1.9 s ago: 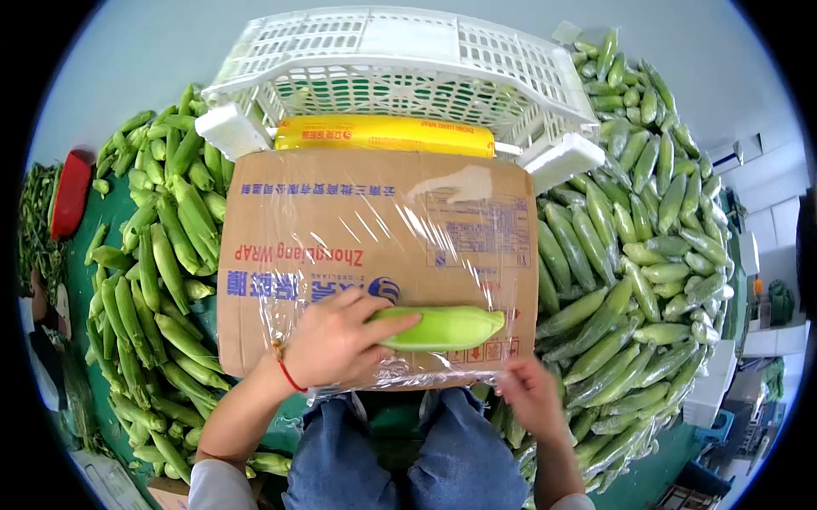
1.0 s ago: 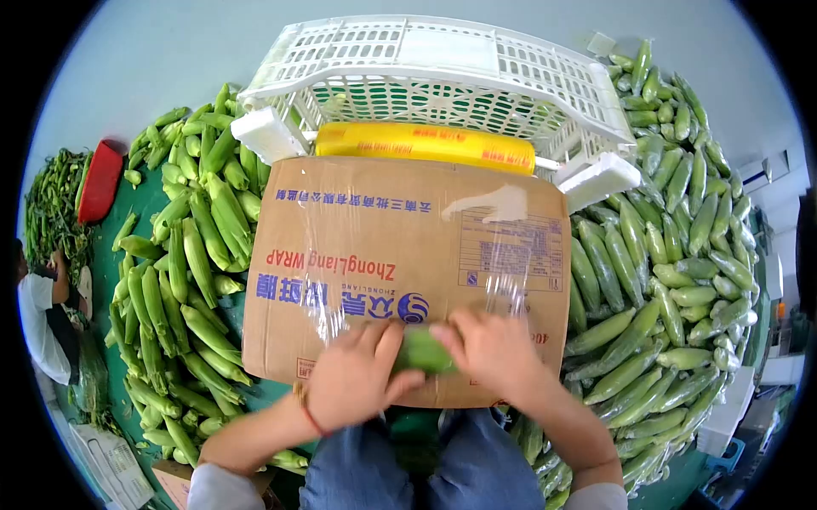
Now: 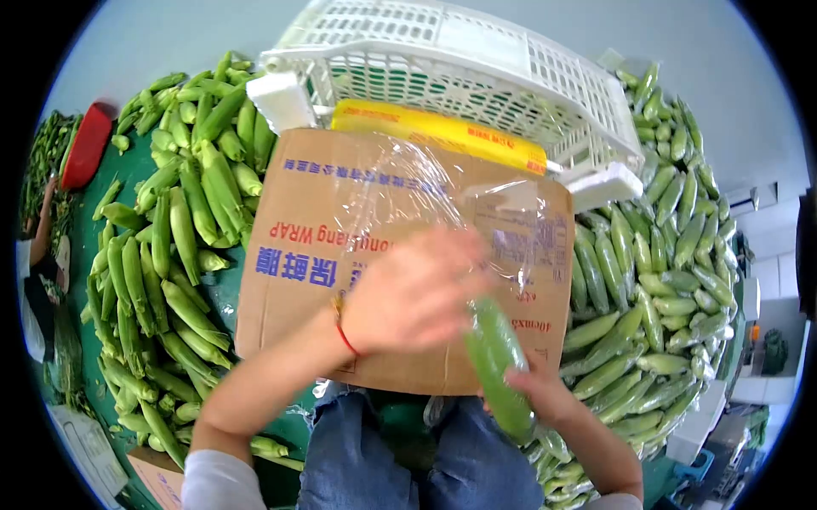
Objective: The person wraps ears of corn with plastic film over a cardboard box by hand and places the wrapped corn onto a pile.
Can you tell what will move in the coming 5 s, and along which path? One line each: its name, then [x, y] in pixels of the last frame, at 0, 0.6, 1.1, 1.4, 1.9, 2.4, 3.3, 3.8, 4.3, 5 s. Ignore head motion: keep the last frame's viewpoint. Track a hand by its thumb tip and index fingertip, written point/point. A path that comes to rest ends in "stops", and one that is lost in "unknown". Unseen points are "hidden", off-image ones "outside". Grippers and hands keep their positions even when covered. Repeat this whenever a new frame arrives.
ear of corn: [498, 367] [457, 327] [558, 344] [634, 353] hidden hidden hidden hidden hidden hidden
ear of corn: hidden hidden hidden hidden hidden hidden [429, 331] [422, 287] [435, 323] [427, 325]
left hand: [452, 282]/[476, 244] [368, 253]/[382, 238] [460, 380]/[458, 322] [525, 396]/[572, 360] [367, 240]/[369, 208] [308, 401]/[310, 396] [371, 354]/[413, 327] [364, 351]/[362, 331] [414, 334]/[406, 303] [416, 210]/[426, 162]
right hand: [499, 370]/[474, 357] [495, 362]/[497, 312] [646, 304]/[645, 271] [629, 349]/[615, 340] [523, 288]/[527, 262] [518, 372]/[518, 370] [512, 379]/[512, 374] [454, 312]/[480, 278] [463, 299]/[480, 300] [436, 346]/[451, 304]

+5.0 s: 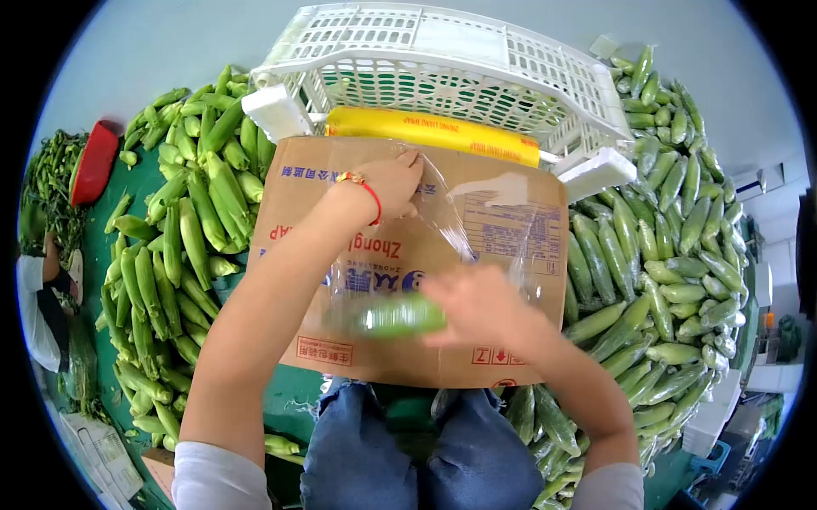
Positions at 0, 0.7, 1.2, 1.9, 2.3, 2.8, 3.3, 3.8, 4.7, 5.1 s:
ear of corn: [419, 316] [421, 338] [539, 373] hidden hidden hidden hidden hidden hidden hidden
ear of corn: hidden hidden hidden hidden hidden hidden hidden hidden [147, 281] [393, 332]
yellow roll of plastic film: [434, 133] [434, 133] [434, 133] [434, 133] [430, 135] [409, 125] stops
white foam block: [276, 112] [276, 112] [276, 112] [276, 112] [270, 112] [250, 115] [255, 124] stops
white foam block: [596, 173] [596, 173] [596, 173] [596, 173] [596, 166] [578, 132] [580, 154] stops
left hand: [408, 206]/[415, 160] [333, 201]/[339, 191] [463, 426]/[462, 348] [496, 189]/[502, 146] [288, 116]/[265, 104] [267, 115]/[246, 111] [326, 240]/[316, 192] [257, 295]/[251, 291] [147, 289]/[154, 292] [326, 365]/[347, 333]
right hand: [428, 336]/[442, 295] [463, 346]/[397, 337] [632, 316]/[624, 270] [579, 285]/[610, 260] [570, 174]/[591, 170] [548, 146]/[573, 145] [504, 246]/[525, 209] [528, 287]/[524, 284] [501, 348]/[501, 346] [490, 363]/[490, 356]

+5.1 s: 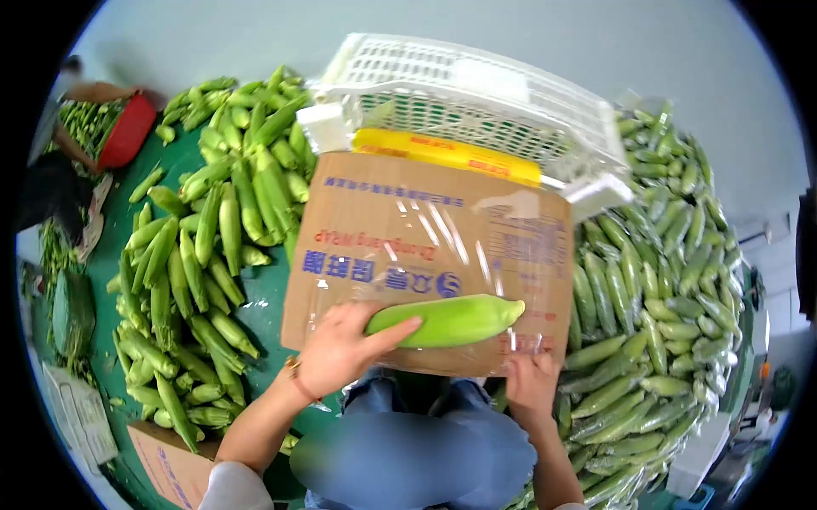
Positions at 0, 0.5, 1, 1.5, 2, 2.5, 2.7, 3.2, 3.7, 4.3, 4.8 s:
ear of corn: [444, 321] [441, 282] [456, 299] [446, 244] [487, 348] [463, 331] [479, 339] [597, 303] hidden hidden hidden
left hand: [377, 347]/[408, 317] [397, 331]/[392, 298] [440, 303]/[437, 276] [434, 209]/[439, 175] [473, 281]/[480, 238] [411, 235]/[413, 235] [391, 285]/[408, 297] [545, 354]/[557, 301] [386, 266]/[388, 230] [325, 357]/[328, 353] [266, 269]/[261, 242]
right hand: [509, 366]/[510, 359] [467, 289]/[485, 266] [466, 283]/[484, 283] [447, 265]/[459, 230] [495, 360]/[490, 340] [496, 352]/[454, 330] [554, 343]/[542, 331] [601, 309]/[587, 278] [541, 284]/[551, 259] [539, 349]/[539, 350] [512, 354]/[512, 350]

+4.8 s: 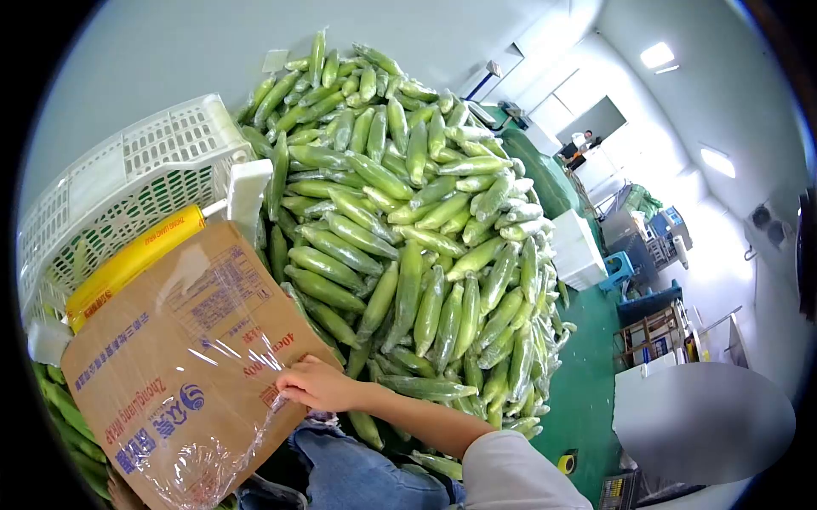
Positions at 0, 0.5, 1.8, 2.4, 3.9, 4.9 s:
ear of corn: [109, 475] [95, 465] [200, 421] [197, 417] [166, 439] [317, 261]
right hand: [285, 395]/[284, 391] [284, 396]/[284, 391] [195, 394]/[206, 379] [222, 424]/[184, 388] [218, 453]/[200, 439] [308, 247]/[310, 240]

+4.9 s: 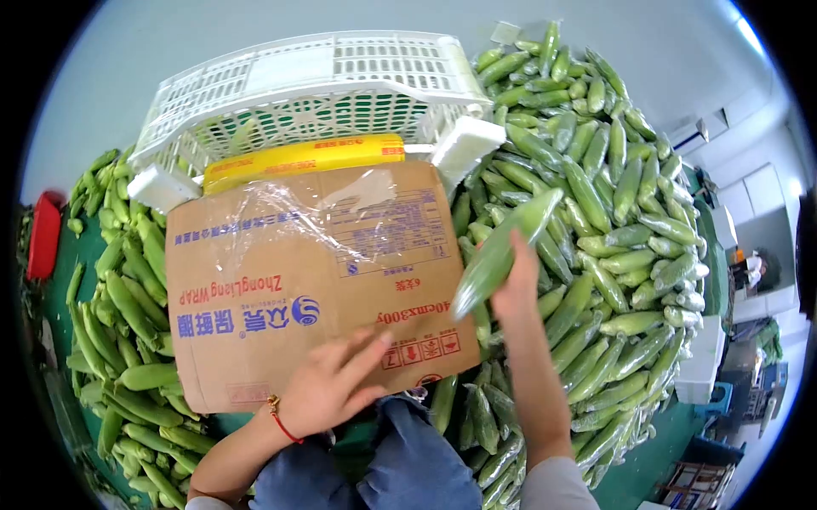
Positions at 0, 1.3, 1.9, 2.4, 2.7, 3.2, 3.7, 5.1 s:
ear of corn: hidden [231, 442] [319, 350] [274, 327] [282, 319] [269, 286] [291, 405] [443, 287]
left hand: [374, 390]/[382, 335] [244, 462]/[226, 456] [306, 378]/[318, 335] [205, 364]/[203, 357] [245, 304]/[239, 300] [254, 256]/[233, 212] [263, 248]/[258, 203] [385, 375]/[375, 306]
right hand: [508, 236]/[509, 229] [420, 373]/[419, 371] [427, 379]/[419, 375] [315, 311]/[326, 291] [316, 301]/[333, 291] [287, 326]/[278, 284] [327, 412]/[315, 364] [448, 289]/[437, 270]

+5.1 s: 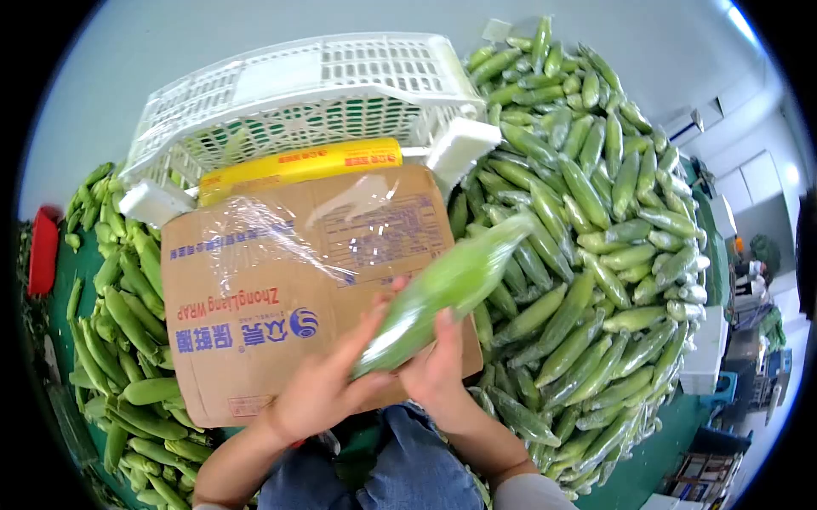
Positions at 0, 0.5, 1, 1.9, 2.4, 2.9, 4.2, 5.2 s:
ear of corn: [440, 296] [473, 204] stops
ear of corn: [151, 390] [151, 390] [151, 390] [262, 366] [285, 329] [297, 365] [282, 368] [495, 261]
left hand: [384, 386]/[372, 317] [224, 306]/[213, 276] [205, 422]/[205, 420] [250, 392]/[253, 362] [255, 393]/[247, 378] [288, 384]/[267, 339] [214, 291]/[220, 270] [378, 411]/[392, 368]
right hand: [446, 297]/[435, 277] [400, 255]/[405, 238] [429, 351]/[428, 352] [403, 379]/[404, 376] [317, 328]/[323, 295] [323, 329]/[339, 320] [318, 366]/[275, 390] [501, 239]/[484, 240]

